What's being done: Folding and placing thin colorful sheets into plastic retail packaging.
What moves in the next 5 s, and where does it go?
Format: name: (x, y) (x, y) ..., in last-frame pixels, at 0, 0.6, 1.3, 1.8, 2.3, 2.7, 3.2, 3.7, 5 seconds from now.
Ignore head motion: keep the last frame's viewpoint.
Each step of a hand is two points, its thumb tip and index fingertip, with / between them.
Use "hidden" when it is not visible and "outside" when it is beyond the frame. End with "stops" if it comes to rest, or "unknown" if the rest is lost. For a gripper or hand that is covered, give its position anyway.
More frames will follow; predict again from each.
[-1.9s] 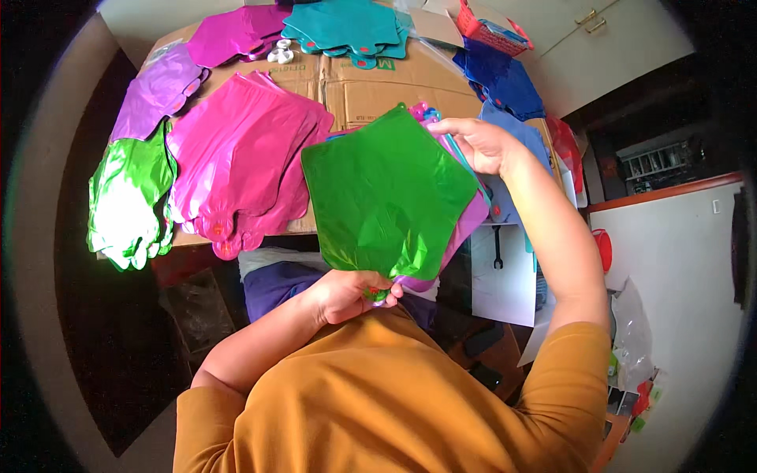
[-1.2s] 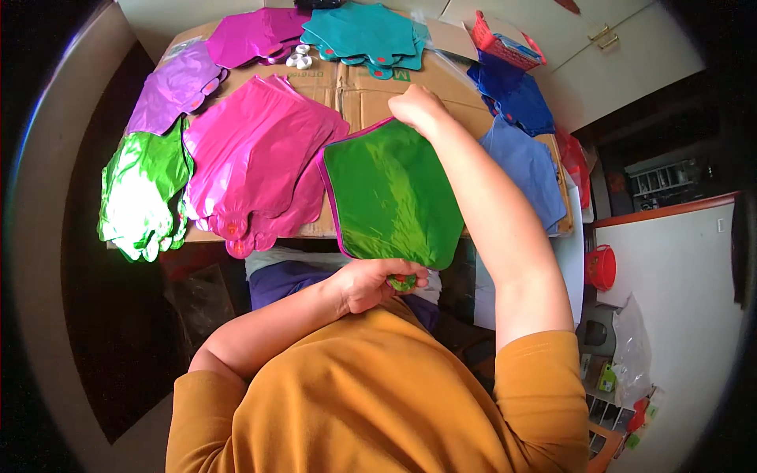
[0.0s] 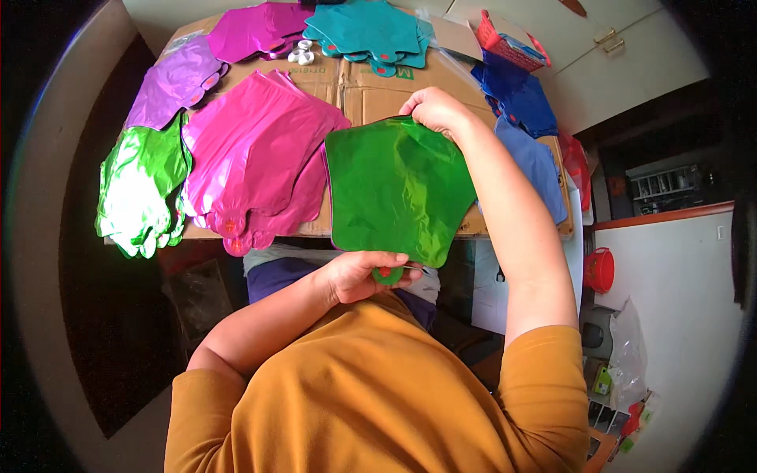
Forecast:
left hand: (403, 256)/(418, 253) (413, 255)/(416, 263) (410, 258)/(417, 261) (407, 250)/(410, 256) (413, 250)/(413, 261) (413, 245)/(414, 256) stops
right hand: (416, 117)/(399, 116) (408, 107)/(412, 113) (413, 121)/(398, 114) (408, 117)/(394, 111) (410, 111)/(402, 108) (402, 105)/(411, 106) (412, 114)/(408, 107) (423, 112)/(415, 104) (348, 149)/(336, 144)

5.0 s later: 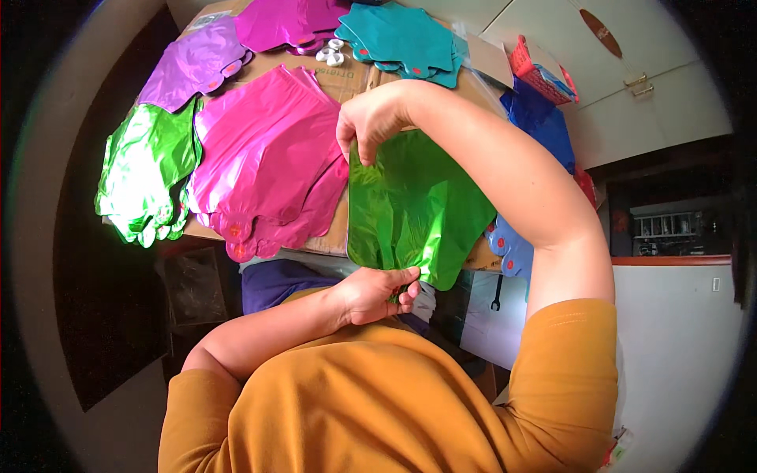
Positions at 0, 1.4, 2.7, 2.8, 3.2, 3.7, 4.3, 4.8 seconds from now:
left hand: (417, 267)/(414, 281) (413, 262)/(409, 273) (387, 213)/(387, 204) (394, 197)/(398, 184) (389, 213)/(408, 176) (391, 228)/(410, 175) (388, 246)/(420, 172) (393, 249)/(420, 172)
right hand: (366, 165)/(354, 156) (430, 189)/(427, 182) (432, 191)/(428, 185) (430, 189)/(427, 184) (453, 196)/(454, 190) (458, 238)/(445, 248) (453, 201)/(453, 204) (461, 190)/(470, 198)

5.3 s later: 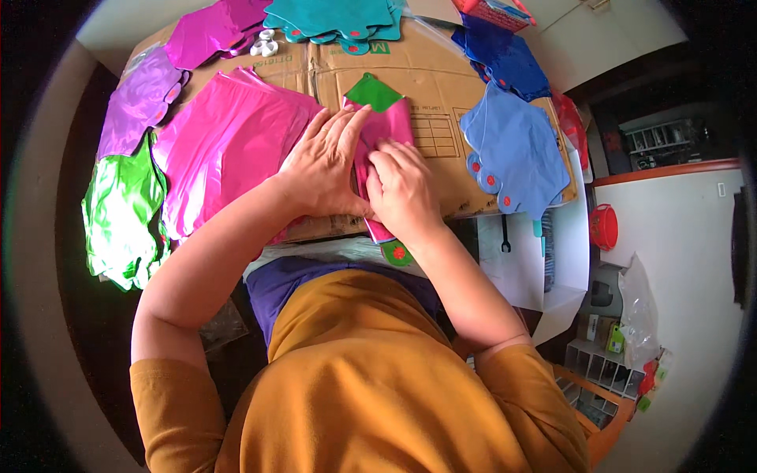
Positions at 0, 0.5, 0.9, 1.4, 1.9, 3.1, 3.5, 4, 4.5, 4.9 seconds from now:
stack of star-shaped foil balloons, green and pink outer sheets: (381, 142) (382, 143) (378, 160) (385, 171) (387, 170) (385, 190) (382, 193) (381, 201) (380, 197) (374, 195)
left hand: (374, 211)/(366, 106) (369, 206)/(371, 122) (375, 218)/(384, 132) (370, 191)/(385, 139) (377, 205)/(391, 139) (353, 230)/(380, 180) (346, 232)/(376, 182) (341, 229)/(374, 180) (346, 226)/(375, 179) (354, 207)/(368, 137)
right hand: (375, 166)/(374, 153) (373, 175)/(369, 161) (388, 169)/(374, 155) (386, 152)/(380, 114) (423, 281)/(404, 233) (416, 226)/(397, 204) (405, 256)/(388, 237) (418, 234)/(404, 188) (412, 224)/(395, 199) (412, 221)/(387, 190)

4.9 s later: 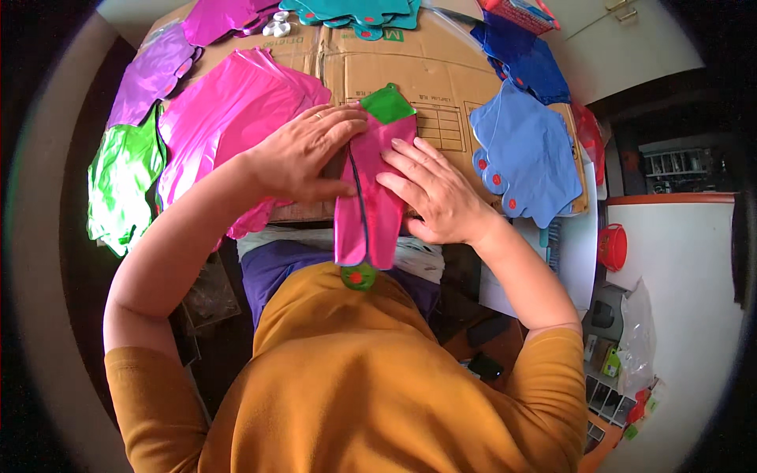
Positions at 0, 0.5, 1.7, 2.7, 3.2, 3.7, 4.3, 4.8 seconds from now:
stack of star-shaped foil balloons, green and pink outer sheets: (371, 183) (377, 177) (380, 179) (386, 177) (388, 169) (384, 131) (379, 117) (385, 119)
left hand: (349, 193)/(369, 122) (363, 191)/(373, 111) (337, 219)/(376, 160) (351, 176)/(367, 159) (355, 175)/(369, 155) (361, 166)/(359, 149) (360, 150)/(346, 147) (362, 146)/(348, 144)
right hand: (410, 215)/(384, 179) (412, 212)/(379, 173) (405, 232)/(393, 182) (416, 182)/(406, 165) (418, 171)/(416, 168) (406, 156)/(403, 143) (403, 150)/(413, 158) (409, 152)/(419, 163)

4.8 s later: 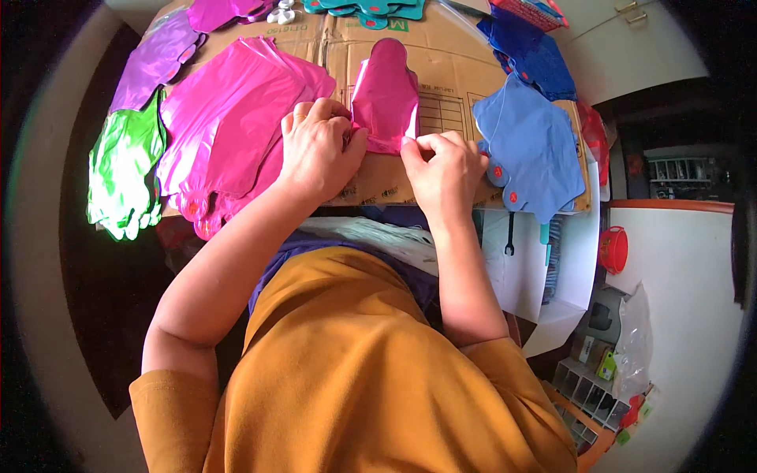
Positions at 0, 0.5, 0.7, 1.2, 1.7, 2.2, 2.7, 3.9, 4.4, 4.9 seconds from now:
stack of star-shaped foil balloons, green and pink outer sheets: (386, 106) (390, 109) (392, 100) (389, 105) (386, 106) (390, 113) (392, 112) (395, 118) (390, 182) (392, 204)
left hand: (361, 132)/(347, 131) (359, 131)/(348, 117) (385, 169)/(405, 150) (377, 151)/(399, 131) (377, 152)/(406, 132) (380, 148)/(393, 105) (381, 146)/(387, 95) (389, 138)/(418, 107) (365, 217)/(400, 180) (364, 214)/(393, 189)
right hand: (410, 141)/(419, 152) (408, 143)/(418, 151) (408, 144)/(416, 150) (412, 142)/(424, 115) (415, 143)/(410, 96) (415, 133)/(408, 98) (406, 170)/(412, 120) (390, 209)/(390, 151) (410, 234)/(402, 215) (423, 215)/(410, 193)

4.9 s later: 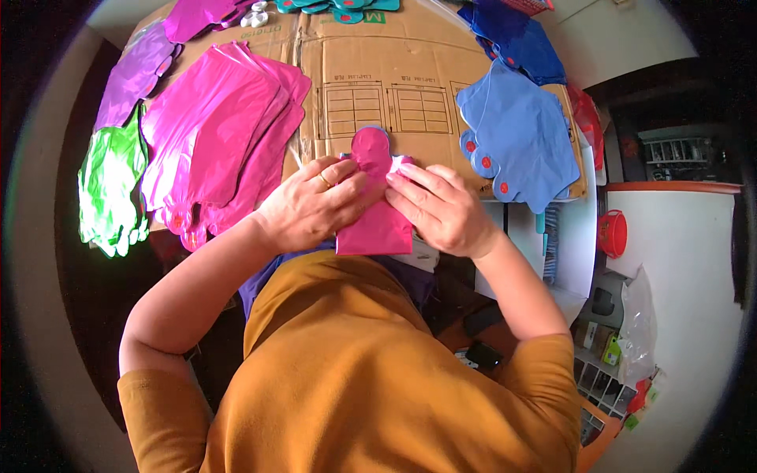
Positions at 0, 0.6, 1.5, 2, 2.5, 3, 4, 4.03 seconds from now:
stack of star-shaped foil balloons, green and pink outer sheets: (376, 203) (377, 198) (379, 182) (380, 153) (373, 135) (372, 172) (370, 157) (370, 157)
left hand: (348, 215)/(377, 188) (337, 211)/(360, 182) (332, 188)/(348, 176) (339, 170)/(336, 147) (336, 166)/(307, 104) (333, 192)/(338, 171) (325, 181)/(314, 127) (325, 181)/(312, 125)
right hand: (409, 213)/(395, 192) (411, 210)/(399, 193) (421, 191)/(408, 180) (406, 176)/(413, 170) (400, 159)/(414, 163) (398, 187)/(406, 176) (393, 187)/(410, 186) (394, 187)/(410, 186)

